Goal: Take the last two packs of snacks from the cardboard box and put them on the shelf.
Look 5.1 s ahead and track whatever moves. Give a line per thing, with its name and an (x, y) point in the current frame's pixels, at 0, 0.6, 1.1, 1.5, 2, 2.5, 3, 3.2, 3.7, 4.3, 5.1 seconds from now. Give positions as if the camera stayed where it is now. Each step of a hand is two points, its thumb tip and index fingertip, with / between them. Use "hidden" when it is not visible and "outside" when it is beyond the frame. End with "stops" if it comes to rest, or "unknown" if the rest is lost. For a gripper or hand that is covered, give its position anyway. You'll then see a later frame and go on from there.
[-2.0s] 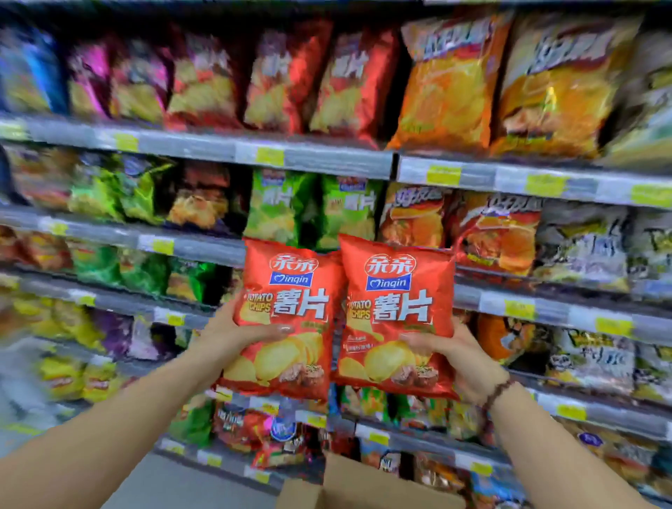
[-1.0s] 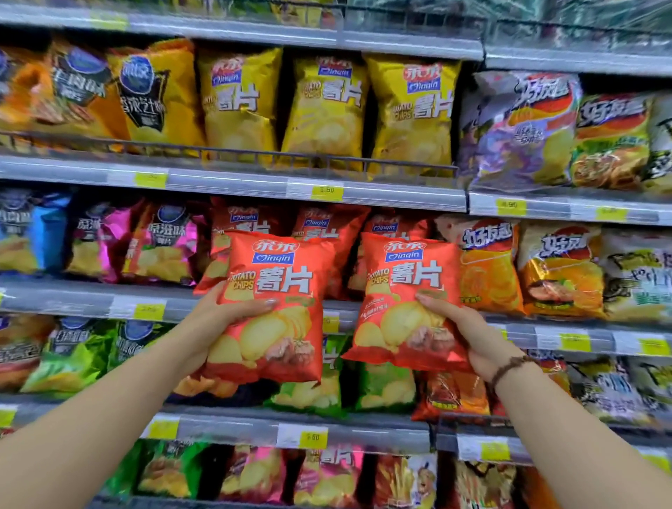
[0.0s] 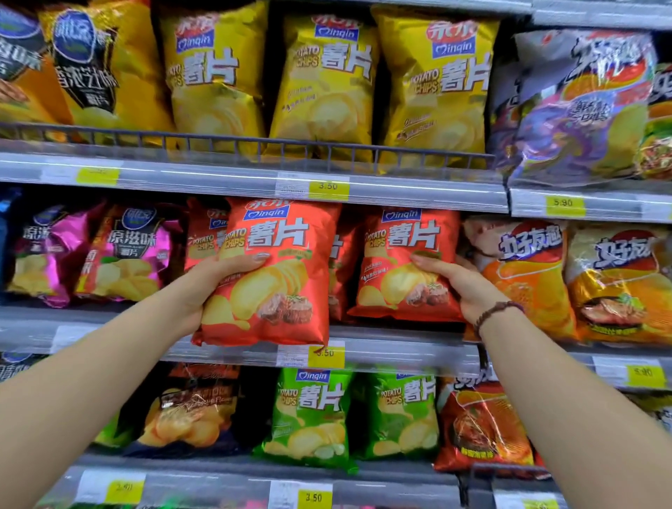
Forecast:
red Qinqin potato chip bag: (271, 273) (294, 259) (302, 259) (302, 258) (307, 261) (303, 265) (313, 265) (313, 265) (313, 265) (313, 265) (311, 259)
red Qinqin potato chip bag: (208, 239) (208, 239) (208, 239) (208, 239) (208, 239) (208, 239) (229, 254) (237, 250) (246, 253) (239, 251) (218, 257)
left hand: (270, 278)/(281, 260) (295, 251)/(280, 237) (303, 249)/(285, 231) (306, 246)/(278, 224) (312, 268)/(288, 242) (284, 266)/(266, 266) (203, 297)/(190, 249) (208, 286)/(198, 242) (207, 299)/(214, 230) (204, 276)/(207, 223) (305, 311)/(297, 235)
right hand: (410, 263)/(412, 252) (399, 277)/(416, 266) (418, 291)/(456, 277) (302, 284)/(319, 226) (311, 298)/(322, 235) (320, 315)/(327, 271) (181, 289)/(190, 259) (181, 274)/(215, 233) (197, 292)/(229, 223) (211, 274)/(219, 231) (294, 303)/(330, 234)

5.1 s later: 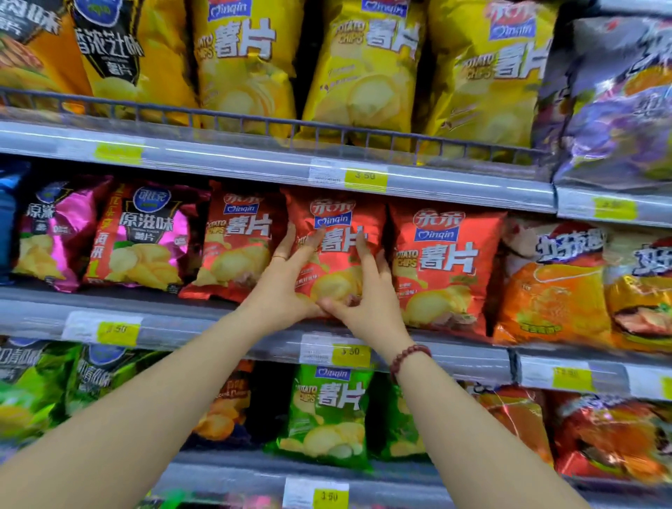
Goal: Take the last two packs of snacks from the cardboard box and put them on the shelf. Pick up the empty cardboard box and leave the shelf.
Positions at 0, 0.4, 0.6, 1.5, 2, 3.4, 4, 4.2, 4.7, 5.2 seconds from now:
red Qinqin potato chip bag: (333, 252) (332, 257) (318, 253) (318, 253) (318, 253) (318, 253) (318, 253) (318, 253) (318, 253) hidden
orange Haoyouqu chip bag: (556, 283) (556, 283) (556, 283) (556, 283) (548, 270) (583, 282) (583, 282) (583, 282) (583, 282) hidden
yellow-tan Haoyouqu chip bag: (643, 294) (643, 294) (643, 294) (643, 294) (643, 294) (670, 283) outside outside outside hidden
left hand: (332, 307)/(326, 226) (343, 281)/(337, 227) (411, 304)/(426, 246) (459, 312)/(474, 252) (558, 331)/(591, 265) (653, 326)/outside outside outside outside outside
right hand: (321, 298)/(361, 227) (373, 290)/(385, 258) (433, 277)/(473, 238) (459, 285)/(475, 251) (548, 302)/(587, 256) (650, 315)/outside outside outside outside outside

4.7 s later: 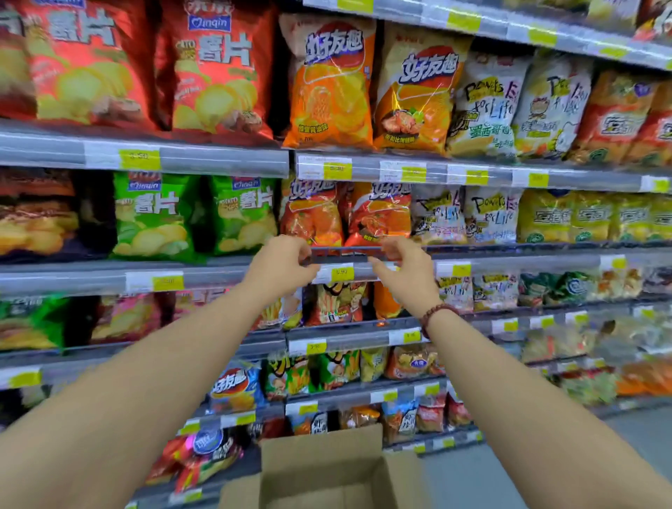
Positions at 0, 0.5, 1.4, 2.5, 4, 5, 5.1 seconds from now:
open brown cardboard box: (323, 483) (323, 483) outside outside outside hidden outside
left hand: (318, 265)/(307, 260) (271, 372)/(253, 371) outside outside outside outside outside
right hand: (370, 255)/(378, 241) (372, 364)/(379, 351) outside/(397, 490) outside unknown

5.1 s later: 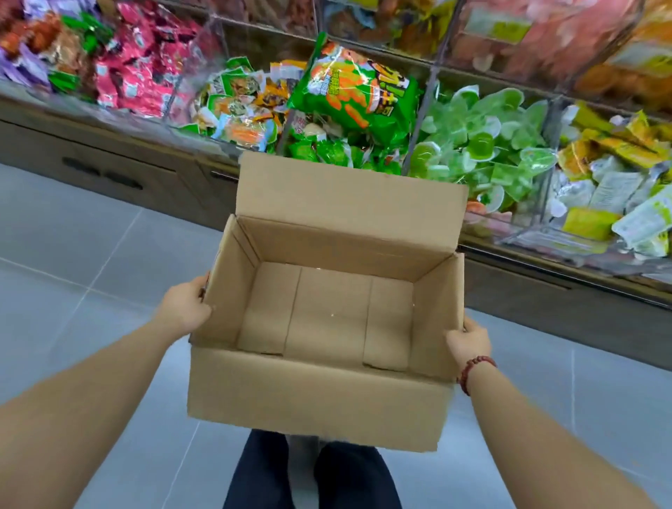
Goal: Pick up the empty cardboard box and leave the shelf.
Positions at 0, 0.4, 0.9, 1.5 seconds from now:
left hand: (208, 303)/(216, 279) (242, 311)/(253, 298) (265, 299)/(272, 285) (269, 295)/(276, 281)
right hand: (453, 337)/(444, 315) (419, 346)/(418, 329) (402, 334)/(399, 322) (396, 333)/(402, 321)

